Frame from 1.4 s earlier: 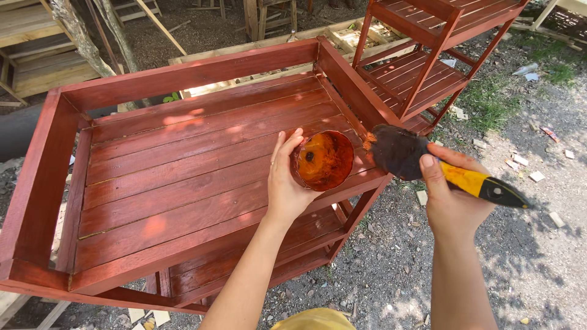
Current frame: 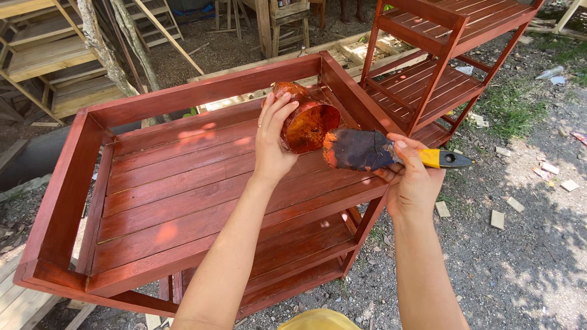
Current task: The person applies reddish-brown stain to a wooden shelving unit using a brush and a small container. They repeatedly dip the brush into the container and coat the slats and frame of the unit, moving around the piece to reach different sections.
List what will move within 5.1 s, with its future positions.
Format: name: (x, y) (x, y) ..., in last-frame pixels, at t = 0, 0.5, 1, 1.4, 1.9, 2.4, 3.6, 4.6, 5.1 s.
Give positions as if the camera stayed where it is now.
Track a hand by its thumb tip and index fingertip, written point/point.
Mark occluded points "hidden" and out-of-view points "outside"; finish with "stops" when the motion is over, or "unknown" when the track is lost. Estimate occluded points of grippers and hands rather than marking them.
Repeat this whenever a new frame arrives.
small red stain container: (305, 120) (306, 123) (328, 133) (321, 138) (326, 140) (321, 142) (331, 161) (343, 165) (340, 163)
paintbrush with yellow and black handle: (390, 153) (331, 129) (327, 143) (325, 143) (328, 147) (418, 160) (387, 196) (398, 191) (392, 195)
left hand: (311, 142)/(298, 103) (310, 147)/(291, 102) (321, 155)/(313, 116) (308, 156)/(307, 120) (311, 161)/(313, 123) (327, 167)/(300, 124) (339, 186)/(306, 144) (356, 189)/(321, 149) (354, 188)/(319, 149)
right hand: (401, 141)/(397, 137) (320, 136)/(321, 116) (313, 150)/(315, 137) (310, 152)/(309, 142) (314, 152)/(315, 141) (410, 159)/(418, 144) (382, 191)/(384, 184) (389, 190)/(394, 185) (386, 188)/(390, 183)

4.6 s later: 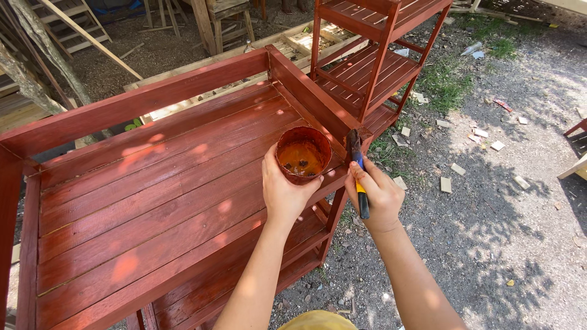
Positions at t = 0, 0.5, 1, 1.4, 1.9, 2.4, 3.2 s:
small red stain container: (304, 154) (300, 153) (284, 146) (282, 132) (274, 125) (238, 136) (230, 136)
paintbrush with yellow and black handle: (359, 172) (353, 177) (353, 160) (353, 136) (279, 91) (235, 114) (242, 110)
left hand: (319, 177)/(279, 142) (317, 176)/(278, 142) (307, 164)/(262, 134) (301, 152)/(258, 129) (297, 142)/(253, 117) (262, 148)/(218, 122) (213, 165)/(153, 146)
right hand: (350, 173)/(354, 167) (347, 171)/(351, 166) (347, 159)/(352, 155) (344, 133)/(353, 125) (267, 102)/(277, 92) (224, 118)/(231, 91) (256, 143)/(262, 114)

